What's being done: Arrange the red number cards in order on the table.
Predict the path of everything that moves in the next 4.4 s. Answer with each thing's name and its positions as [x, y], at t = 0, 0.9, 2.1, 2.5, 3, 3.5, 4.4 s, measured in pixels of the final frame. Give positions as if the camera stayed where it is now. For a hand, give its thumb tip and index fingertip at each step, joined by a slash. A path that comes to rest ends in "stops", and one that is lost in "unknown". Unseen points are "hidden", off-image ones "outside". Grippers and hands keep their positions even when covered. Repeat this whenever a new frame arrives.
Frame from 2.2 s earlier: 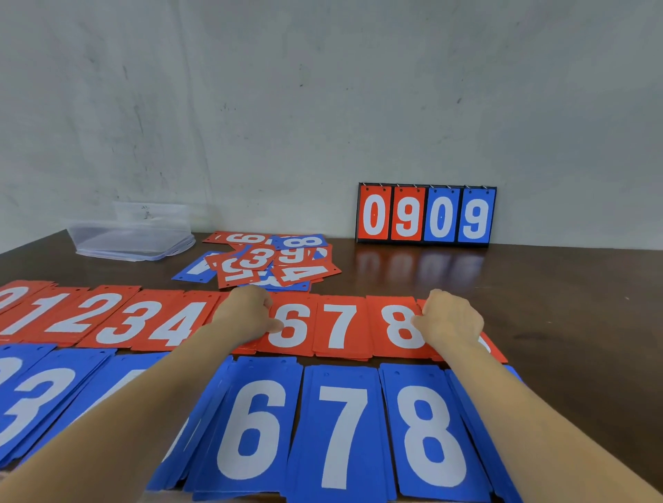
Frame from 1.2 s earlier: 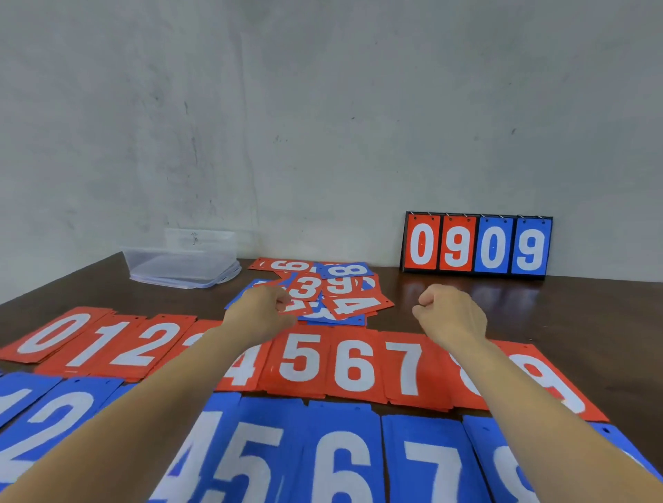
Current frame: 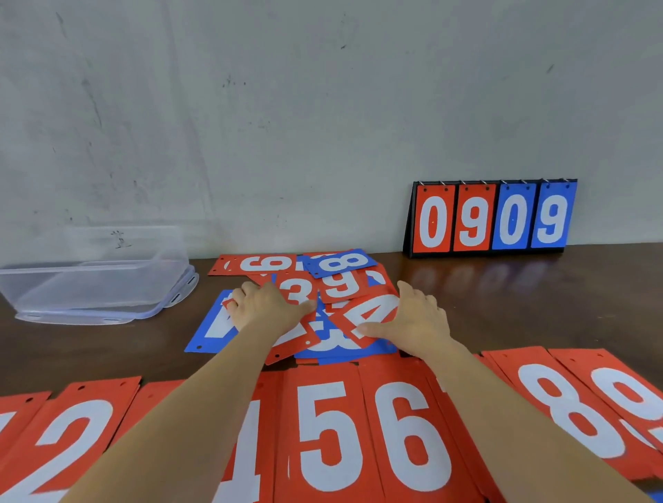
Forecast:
red 3 card: [295, 292] [269, 273] [79, 414] [95, 435] [138, 458] [140, 462] [153, 464]
red 4 card: [368, 314] [405, 277] [263, 371] [251, 422] [245, 440] [237, 452] [234, 456]
left hand: [314, 301]/[268, 291] [260, 295]/[260, 294] [58, 420]/[67, 426] [74, 448]/[79, 433] [127, 449]/[87, 460] [137, 442]/[121, 396] [282, 333]/[246, 288]
right hand: [358, 322]/[398, 281] [426, 274]/[429, 271] [291, 350]/[309, 316] [263, 383]/[290, 361] [258, 396]/[273, 392] [264, 393]/[286, 376] [356, 302]/[384, 292]

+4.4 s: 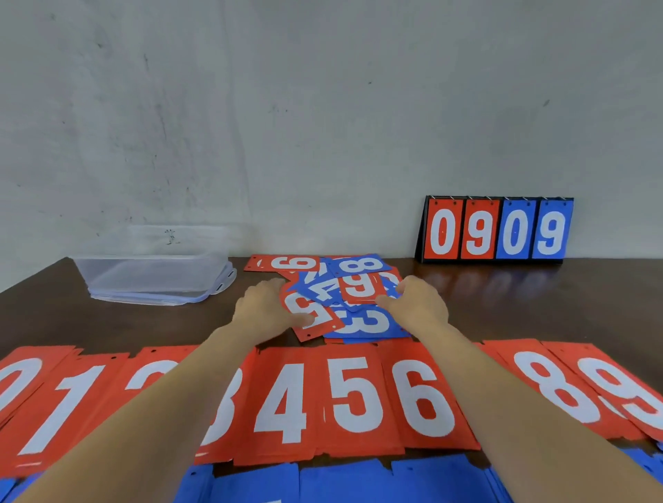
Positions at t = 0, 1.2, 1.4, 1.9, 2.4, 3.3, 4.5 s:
red 5 card: [308, 310] [279, 298] [271, 292] [275, 291] [281, 276] [262, 265] [338, 356]
red 9 card: [360, 286] [388, 290] [392, 291] [386, 291] [394, 293] [373, 267] [545, 382]
left hand: [314, 316]/[283, 280] [260, 288]/[251, 287] [257, 280]/[242, 274] [263, 284]/[241, 269] [259, 269]/[263, 267] [243, 288]/[246, 287] [316, 385]/[308, 382]
right hand: [376, 294]/[399, 287] [389, 298]/[419, 281] [395, 300]/[419, 278] [402, 308]/[409, 291] [405, 304]/[415, 279] [399, 282]/[406, 301] [606, 406]/[596, 408]

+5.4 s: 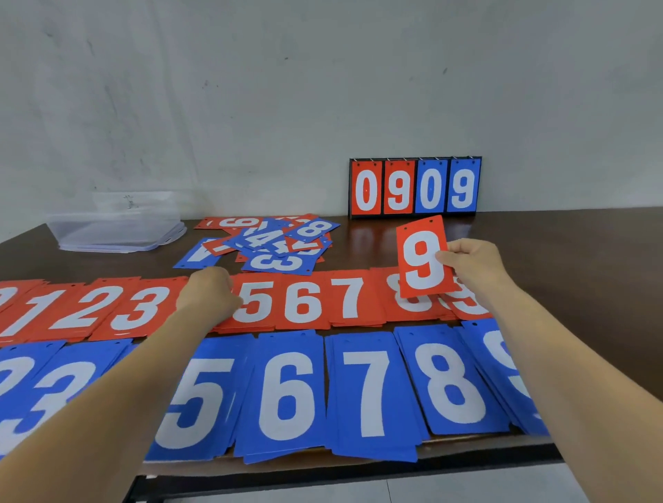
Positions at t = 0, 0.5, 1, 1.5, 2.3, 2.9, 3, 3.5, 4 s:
red 9 card: [424, 257] [467, 277] [466, 293] stops
blue 4 card: [260, 238] [260, 238] [260, 238] [260, 238] [264, 237] [263, 234] [256, 229] [216, 204] [174, 219]
blue 8 card: [313, 229] [313, 229] [313, 229] [313, 229] [315, 230] [310, 217] [307, 210] [298, 218] [278, 225]
left hand: [239, 297]/[229, 290] [291, 281]/[278, 251] [297, 281]/[285, 249] [238, 261]/[234, 241] [269, 239]/[245, 221] [254, 231]/[248, 221] [245, 227]/[240, 220] [205, 210]/[207, 206] [170, 225]/[168, 222]
right hand: [437, 249]/[437, 248] [480, 268]/[481, 268] [475, 275]/[476, 278] [364, 242]/[366, 246] [287, 224]/[329, 215] [302, 231]/[321, 215] [299, 225]/[315, 220] [302, 196]/[308, 204] [284, 214]/[289, 209]

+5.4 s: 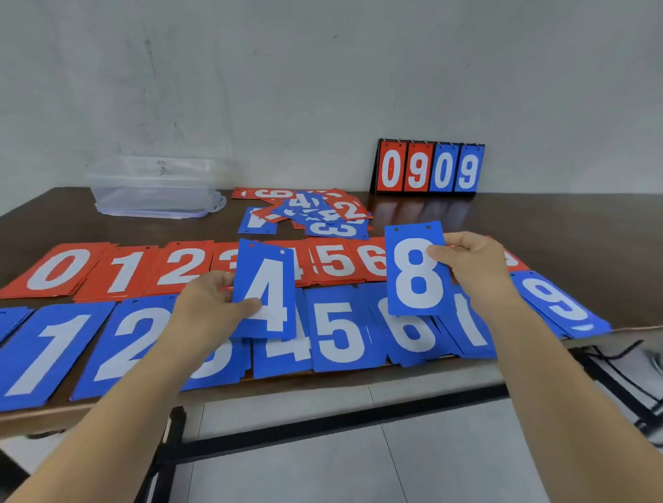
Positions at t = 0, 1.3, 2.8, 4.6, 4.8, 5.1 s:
blue 4 card: [264, 291] [275, 327] stops
blue 8 card: [417, 270] [518, 305] hidden hidden hidden [514, 305]
red 2 card: [349, 208] [349, 208] [349, 208] [359, 169] [349, 173] [342, 178]
blue 4 card: [326, 215] [326, 215] [326, 215] [326, 173] [339, 173] [363, 172]
left hand: [262, 298]/[249, 285] [349, 313]/[320, 278] [326, 214]/[309, 201] [321, 188]/[316, 189] unknown
right hand: [430, 245]/[431, 240] [519, 283]/[522, 270] [365, 207]/[377, 206] [370, 176]/[369, 184] [358, 180]/[358, 188] [350, 186]/[352, 193]

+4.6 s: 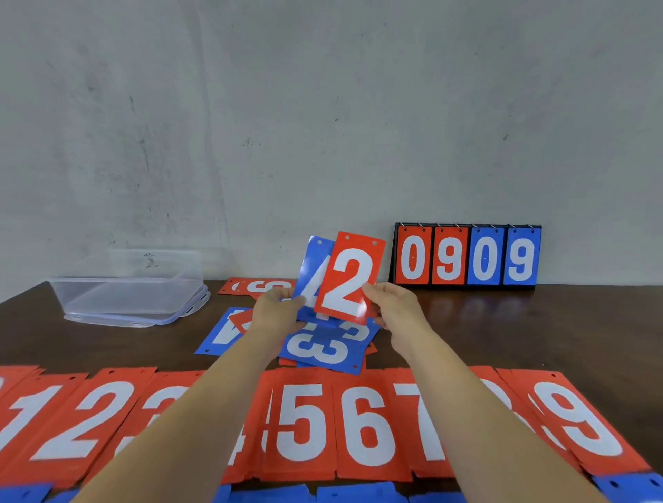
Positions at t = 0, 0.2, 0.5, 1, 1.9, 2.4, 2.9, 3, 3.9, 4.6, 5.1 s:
red 2 card: [349, 278] [329, 287] [307, 303] [166, 324] [75, 416] [84, 422] [81, 416] stops
blue 4 card: [314, 276] [324, 280] [344, 289] [258, 312] [210, 410] [224, 466] outside outside outside stops
right hand: [364, 285]/[363, 296] [344, 296]/[342, 307] [323, 312]/[324, 324] [264, 333]/[278, 302] [190, 438]/[221, 383] outside/[235, 445] outside outside [324, 392]/[344, 371] [342, 337]/[371, 310] [356, 330]/[373, 289]

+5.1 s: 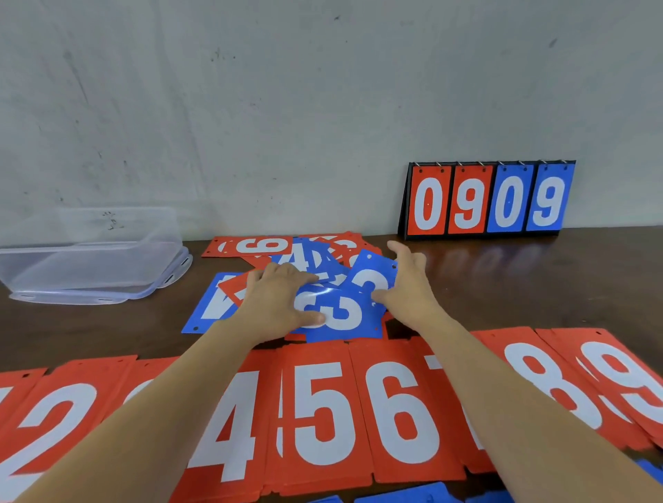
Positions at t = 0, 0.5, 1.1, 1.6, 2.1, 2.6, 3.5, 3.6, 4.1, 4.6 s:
blue 3 card: [331, 312] [297, 260] [276, 273] [299, 298] [186, 292] [187, 289] [214, 285] [217, 287] [223, 282] [231, 277]
blue 3 card: [370, 281] [375, 256] [364, 263] [308, 298] [196, 286] [194, 288] [219, 284] [222, 286] [227, 281] [234, 275]
blue 4 card: [297, 256] [297, 256] [297, 256] [297, 256] [297, 256] [297, 256] [337, 281] [341, 277] [355, 254] [366, 234]
left hand: [325, 309]/[318, 270] [263, 261]/[269, 254] [252, 275]/[256, 281] [261, 297]/[271, 301] [170, 294]/[176, 296] [174, 291]/[177, 295] [202, 288]/[204, 291] [205, 289]/[206, 293] [209, 283]/[211, 286] [214, 277]/[217, 282]
right hand: [371, 292]/[389, 243] [392, 239]/[400, 231] [390, 235]/[400, 248] [330, 267]/[353, 282] [380, 253]/[377, 261] [296, 277]/[316, 245] [325, 291]/[358, 265] [326, 288]/[359, 257] [360, 268]/[371, 257] [379, 246]/[379, 252]

